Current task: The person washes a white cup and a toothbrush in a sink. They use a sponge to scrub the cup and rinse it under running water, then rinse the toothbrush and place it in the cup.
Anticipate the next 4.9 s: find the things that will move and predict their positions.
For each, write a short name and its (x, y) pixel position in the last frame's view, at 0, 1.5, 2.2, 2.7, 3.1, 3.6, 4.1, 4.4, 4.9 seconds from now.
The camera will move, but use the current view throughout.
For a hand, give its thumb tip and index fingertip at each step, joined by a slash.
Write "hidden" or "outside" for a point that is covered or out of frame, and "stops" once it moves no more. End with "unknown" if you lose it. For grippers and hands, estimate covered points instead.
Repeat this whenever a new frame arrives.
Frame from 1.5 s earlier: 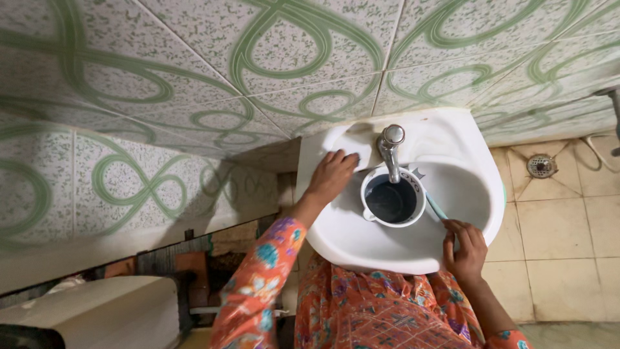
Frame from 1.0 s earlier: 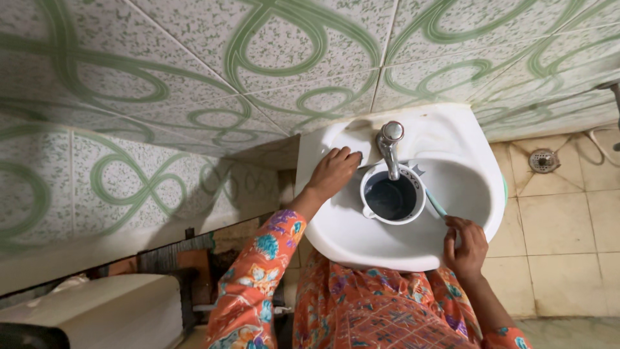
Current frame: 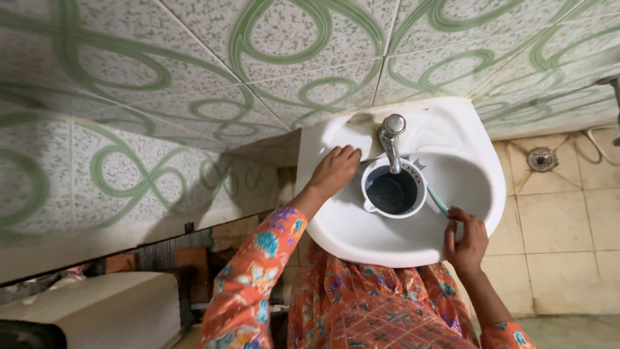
small dark green scrub sponge: hidden (352, 155) hidden hidden (345, 162) (341, 158) (354, 156) (370, 150) (370, 149)
left hand: (349, 167)/(350, 166) (346, 171)/(347, 168) (357, 164)/(357, 161) (358, 162)/(359, 161) (341, 166)/(343, 166) (338, 159)/(340, 161) (353, 160)/(351, 161) (368, 151)/(367, 154) (367, 154)/(366, 154)

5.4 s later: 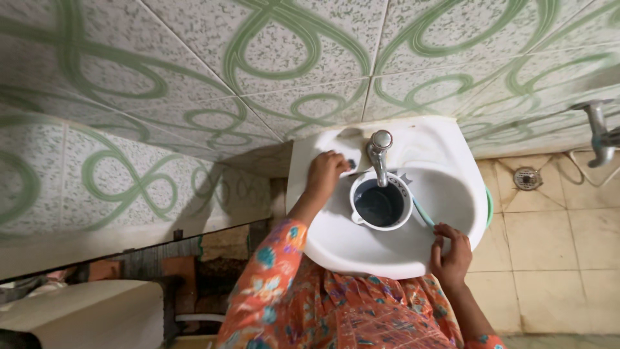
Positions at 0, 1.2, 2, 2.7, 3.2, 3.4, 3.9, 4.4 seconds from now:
small dark green scrub sponge: (351, 164) (345, 163) (325, 165) (329, 165) (328, 164) (330, 164) (330, 166) (349, 162)
teal and white toothbrush: (421, 211) hidden (384, 206) (344, 180) (352, 177) (345, 178) (349, 185) (413, 209)
left hand: (345, 166)/(344, 166) (334, 177)/(339, 164) (324, 175)/(321, 171) (328, 171)/(324, 170) (327, 170)/(323, 170) (327, 170)/(323, 170) (327, 170)/(324, 170) (342, 166)/(343, 167)
right hand: (439, 236)/(440, 226) (418, 213)/(418, 194) (397, 211)/(385, 205) (355, 204)/(348, 179) (359, 200)/(357, 180) (357, 204)/(353, 180) (359, 205)/(351, 182) (415, 227)/(415, 207)

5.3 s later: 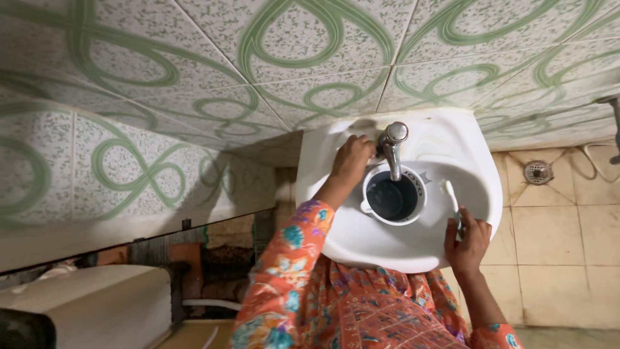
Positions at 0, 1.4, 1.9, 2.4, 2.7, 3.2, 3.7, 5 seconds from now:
small dark green scrub sponge: (377, 150) (365, 165) (359, 162) (359, 169) (376, 152) (375, 155) (368, 163) (368, 172)
teal and white toothbrush: (454, 206) (465, 210) (467, 210) (460, 197) (459, 196) (462, 200) (470, 208) (476, 207)
left hand: (366, 157)/(368, 158) (349, 169)/(361, 165) (344, 167)/(352, 166) (346, 174)/(352, 173) (363, 153)/(368, 152) (361, 156)/(368, 156) (358, 164)/(362, 162) (355, 172)/(362, 169)
right hand: (452, 220)/(461, 208) (461, 221)/(474, 212) (461, 221)/(475, 212) (460, 217)/(468, 202) (459, 217)/(468, 204) (460, 217)/(472, 205) (466, 222)/(480, 211) (469, 222)/(485, 214)

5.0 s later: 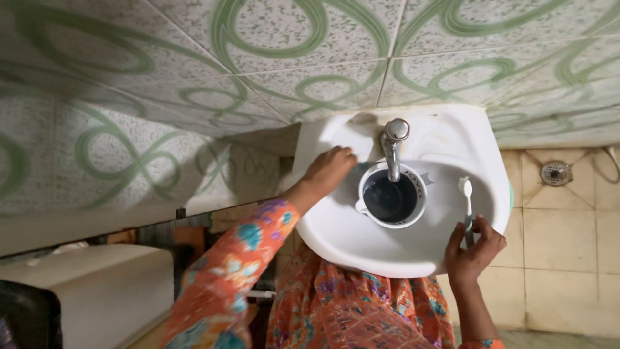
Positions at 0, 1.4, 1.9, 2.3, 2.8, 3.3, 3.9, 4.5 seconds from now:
small dark green scrub sponge: (359, 167) (352, 155) (331, 163) (351, 146) (369, 140) (373, 120) (369, 126) (369, 135)
teal and white toothbrush: (469, 208) (395, 212) (388, 201) (373, 162) (389, 160) (426, 180) (433, 176) (436, 179)
left hand: (346, 166)/(353, 163) (338, 157)/(343, 154) (314, 168)/(322, 164) (337, 155)/(341, 151) (358, 145)/(363, 142) (362, 117)/(366, 115) (359, 131)/(363, 128) (361, 143)/(364, 137)
right hand: (461, 223)/(477, 216) (408, 217)/(403, 213) (412, 215)/(400, 202) (371, 178)/(371, 159) (397, 187)/(395, 169) (433, 196)/(438, 181) (439, 195)/(448, 180) (440, 198)/(454, 181)

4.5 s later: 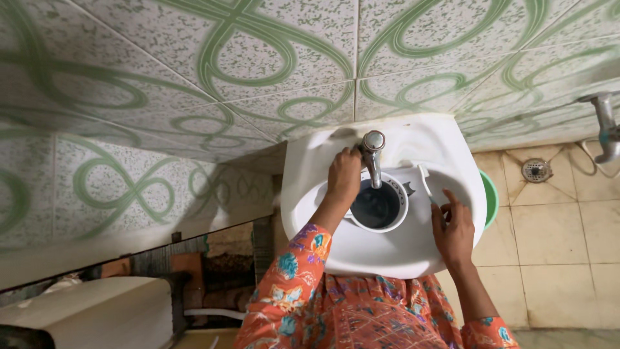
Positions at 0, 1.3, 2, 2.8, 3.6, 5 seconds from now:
small dark green scrub sponge: (360, 152) (363, 172) (343, 191) hidden (536, 101) (441, 146)
teal and white toothbrush: (428, 190) (421, 193) (422, 205) stops
left hand: (354, 160)/(356, 154) (356, 177)/(357, 174) (349, 192)/(354, 182) (341, 202)/(345, 192) (388, 184)/(385, 164) (368, 220)/(368, 206)
right hand: (435, 208)/(445, 190) (430, 221)/(427, 211) (350, 206)/(349, 194) (358, 202)/(361, 205) (547, 109)/(548, 114) (450, 161)/(441, 143)

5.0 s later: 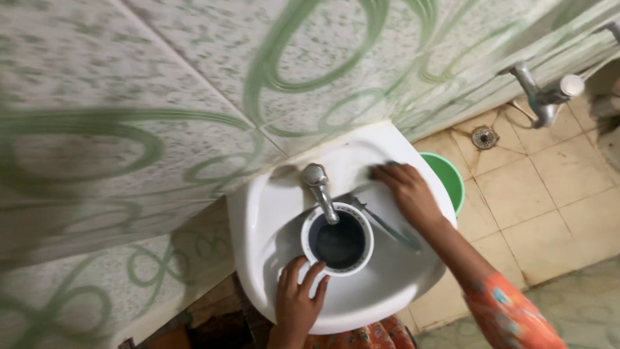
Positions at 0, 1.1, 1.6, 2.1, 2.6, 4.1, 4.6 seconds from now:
small dark green scrub sponge: (378, 172) (340, 166) (369, 171) (381, 173) (392, 164) (335, 197) (335, 207)
right hand: (392, 185)/(376, 169) (351, 185)/(337, 166) (383, 187)/(370, 167) (392, 187)/(380, 168) (404, 180)/(388, 162) (333, 193)/(331, 187) (340, 214)/(331, 205)

